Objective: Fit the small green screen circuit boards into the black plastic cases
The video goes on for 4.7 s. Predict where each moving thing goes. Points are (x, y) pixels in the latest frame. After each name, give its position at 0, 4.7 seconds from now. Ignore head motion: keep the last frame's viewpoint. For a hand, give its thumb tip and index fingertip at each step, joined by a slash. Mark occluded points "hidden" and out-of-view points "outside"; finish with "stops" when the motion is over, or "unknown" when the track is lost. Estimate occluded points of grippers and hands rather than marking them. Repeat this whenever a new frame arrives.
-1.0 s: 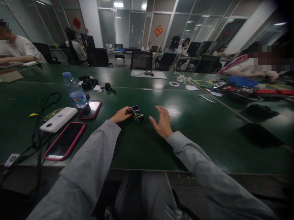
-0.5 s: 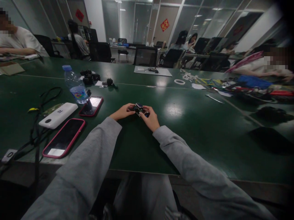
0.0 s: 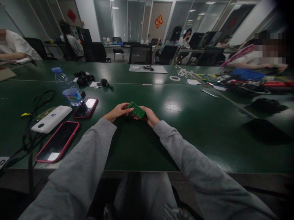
small green circuit board with screen: (137, 111) (187, 101)
black plastic case: (266, 131) (185, 105)
right hand: (140, 106)/(136, 107) (183, 108)/(189, 101)

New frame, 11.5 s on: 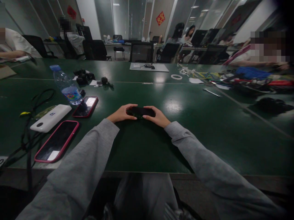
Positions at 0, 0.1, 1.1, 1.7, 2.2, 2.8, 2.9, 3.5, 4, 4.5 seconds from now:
small green circuit board with screen: (139, 117) (139, 117) (139, 114) (138, 113) (137, 111) (137, 111) (137, 111) (138, 111) (137, 110) (136, 109)
black plastic case: (141, 112) (141, 112) (142, 111) (143, 109) (144, 107) (145, 106) stops
left hand: (136, 119)/(138, 106) (136, 119)/(138, 106) (133, 113)/(131, 104) (131, 110)/(130, 111) (131, 110)/(130, 110) (129, 109)/(126, 109) (129, 108)/(125, 108) (132, 114)/(134, 110) (131, 111)/(131, 110) (128, 112)/(132, 111)
right hand: (144, 117)/(144, 108) (144, 116)/(144, 108) (146, 114)/(143, 105) (145, 115)/(143, 105) (146, 113)/(145, 104) (148, 110)/(148, 103) stops

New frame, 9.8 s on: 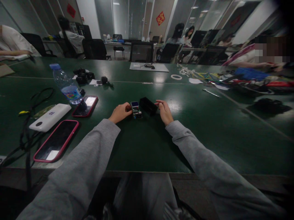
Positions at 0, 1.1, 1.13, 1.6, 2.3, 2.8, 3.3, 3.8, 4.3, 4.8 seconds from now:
right hand: (160, 103)/(156, 101) (152, 113)/(150, 109) (152, 113)/(150, 109) (151, 114)/(149, 104) (150, 114)/(147, 106) (150, 114)/(146, 107) (150, 114)/(150, 104) (150, 113)/(152, 107) stops

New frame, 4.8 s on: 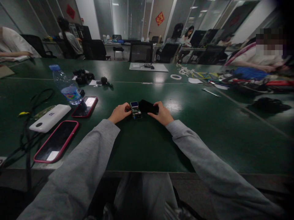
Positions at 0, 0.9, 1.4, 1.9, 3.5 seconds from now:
black plastic case: (149, 108) (154, 105) (192, 115) (286, 140) (286, 140)
left hand: (132, 111)/(131, 110) (133, 111)/(130, 110) (132, 111)/(130, 110) (132, 112)/(130, 110) (127, 109)/(128, 105)
right hand: (149, 114)/(154, 106) (154, 110)/(159, 102) unknown

